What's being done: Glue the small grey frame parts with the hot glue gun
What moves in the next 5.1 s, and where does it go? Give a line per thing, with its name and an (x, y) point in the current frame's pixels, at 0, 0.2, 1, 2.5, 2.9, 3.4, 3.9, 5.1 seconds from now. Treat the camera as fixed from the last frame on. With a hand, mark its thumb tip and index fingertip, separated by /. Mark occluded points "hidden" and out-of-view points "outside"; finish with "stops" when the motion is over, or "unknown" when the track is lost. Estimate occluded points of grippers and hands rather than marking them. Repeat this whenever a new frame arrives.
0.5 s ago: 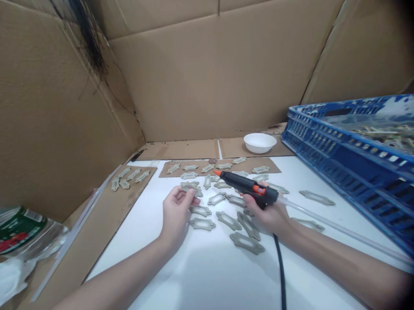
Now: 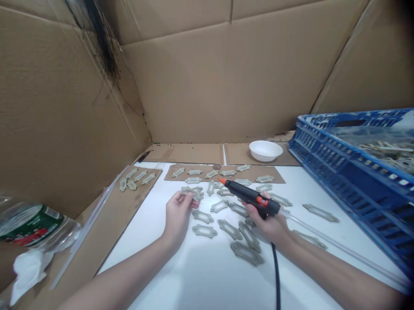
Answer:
black and orange hot glue gun: (250, 195) (250, 195) (247, 197) (234, 213) (231, 217) (230, 218) (229, 217) (246, 186)
left hand: (193, 194)/(193, 198) (191, 193)/(191, 197) (189, 192)/(190, 195) (194, 194)/(188, 199) (197, 197)/(188, 203) (197, 198)/(189, 204) (198, 200)/(188, 206) (198, 195)/(191, 201)
right hand: (248, 204)/(259, 212) (248, 204)/(257, 212) (244, 203)/(255, 214) (235, 220)/(239, 220) (232, 226)/(230, 217) (232, 226)/(231, 218) (231, 224)/(232, 222) (242, 195)/(248, 204)

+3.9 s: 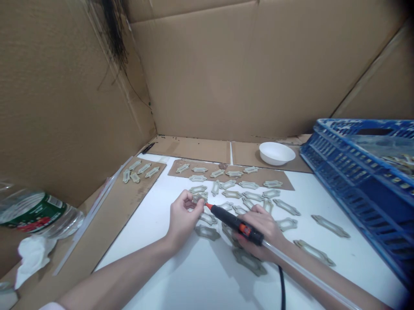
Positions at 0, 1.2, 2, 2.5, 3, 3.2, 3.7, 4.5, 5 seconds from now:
black and orange hot glue gun: (235, 223) (256, 193) (255, 199) (256, 200) (254, 199) stops
small grey frame part: (199, 197) (200, 197) (199, 195) (196, 190) (161, 177) (129, 185) (119, 189) (127, 188) (127, 188)
left hand: (203, 201)/(193, 206) (204, 196)/(196, 202) (203, 194)/(201, 195) (194, 189)/(191, 180) (160, 178)/(160, 173) (131, 184)/(130, 182) (119, 184)/(120, 185) (184, 170)/(185, 164) (182, 168)/(185, 167)
right hand: (236, 230)/(238, 228) (252, 202)/(256, 211) (250, 206)/(262, 220) (251, 207)/(260, 219) (251, 209)/(256, 215) (251, 207)/(255, 216) (249, 207)/(253, 213) (251, 206)/(256, 216) (253, 209)/(261, 218)

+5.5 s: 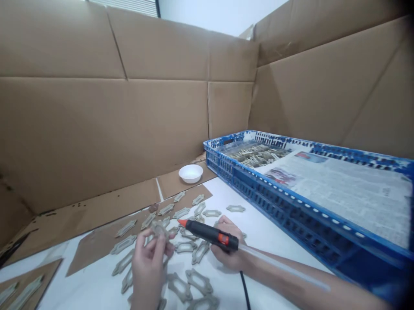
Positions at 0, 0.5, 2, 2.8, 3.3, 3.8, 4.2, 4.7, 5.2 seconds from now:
black and orange hot glue gun: (210, 233) (234, 255) (225, 275) (220, 245) (220, 232) (219, 236) (218, 238) (220, 237) (219, 241)
small grey frame part: (160, 232) (188, 262) (179, 261) (173, 255) (171, 252) (177, 253) stops
left hand: (166, 230)/(157, 230) (192, 264)/(187, 265) (186, 262)/(184, 262) (178, 257)/(177, 255) (174, 249)/(173, 255) (180, 253)/(175, 264) (183, 253)/(174, 267) stops
right hand: (211, 244)/(217, 245) (234, 267)/(226, 251) (228, 270)/(218, 262) (221, 254)/(227, 257) (221, 237)/(224, 258) (220, 242)/(224, 262) (219, 244)/(241, 271) (219, 243)/(230, 264) (218, 248)/(231, 266)

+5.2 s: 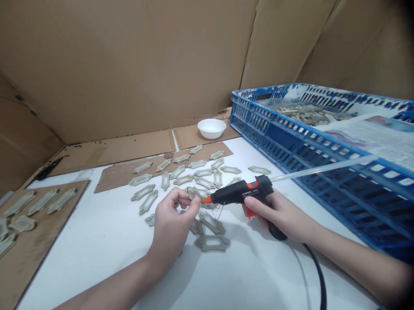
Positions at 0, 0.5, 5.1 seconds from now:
black and orange hot glue gun: (242, 192) (243, 194) (260, 180)
left hand: (198, 196)/(186, 207) (199, 197)/(186, 208) (114, 178)/(111, 181)
right hand: (242, 198)/(250, 218) (243, 202)/(255, 219) (255, 193)/(260, 193)

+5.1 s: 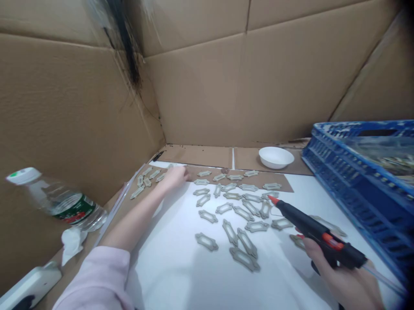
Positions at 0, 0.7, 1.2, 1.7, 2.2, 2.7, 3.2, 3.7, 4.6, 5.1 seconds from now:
black and orange hot glue gun: (317, 232) (311, 236) (311, 255) (298, 254) (292, 255) (290, 256) (285, 259) (282, 259) (280, 254) (290, 225)
small grey frame part: (201, 182) (210, 179) (244, 206) (244, 215) (244, 215) (242, 215) (243, 215) (243, 214) (242, 213) (240, 204)
left hand: (190, 174)/(186, 175) (212, 182)/(209, 184) (250, 213)/(240, 208) (248, 219)/(240, 217) (246, 220)/(237, 218) (245, 220)/(237, 219) (246, 220)/(237, 219) (247, 220)/(237, 219) (245, 218)/(236, 218) (244, 207)/(237, 207)
right hand: (304, 241)/(313, 246) (305, 241)/(314, 256) (301, 261)/(301, 258) (290, 263)/(287, 249) (288, 263)/(284, 250) (287, 264)/(284, 249) (288, 264)/(281, 251) (286, 262)/(279, 249) (287, 260)/(279, 248) (287, 229)/(286, 245)

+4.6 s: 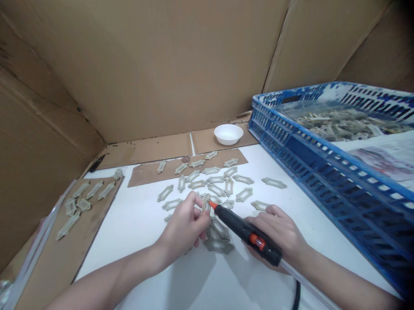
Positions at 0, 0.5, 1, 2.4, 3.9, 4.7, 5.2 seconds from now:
black and orange hot glue gun: (246, 232) (250, 198) (248, 201) (247, 204) (266, 183) (260, 189) (264, 180)
small grey frame part: (206, 205) (203, 196) (201, 192) (206, 203) (204, 194) (111, 176) (122, 159)
left hand: (210, 210)/(201, 213) (206, 198)/(200, 201) (203, 192)/(198, 200) (211, 205)/(198, 209) (205, 194)/(200, 200) (114, 171)/(114, 172) (124, 153)/(120, 152)
right hand: (253, 235)/(245, 227) (248, 205)/(250, 217) (250, 202)/(247, 227) (248, 208)/(262, 237) (266, 187)/(255, 204) (255, 197)/(264, 225) (260, 189)/(264, 216)

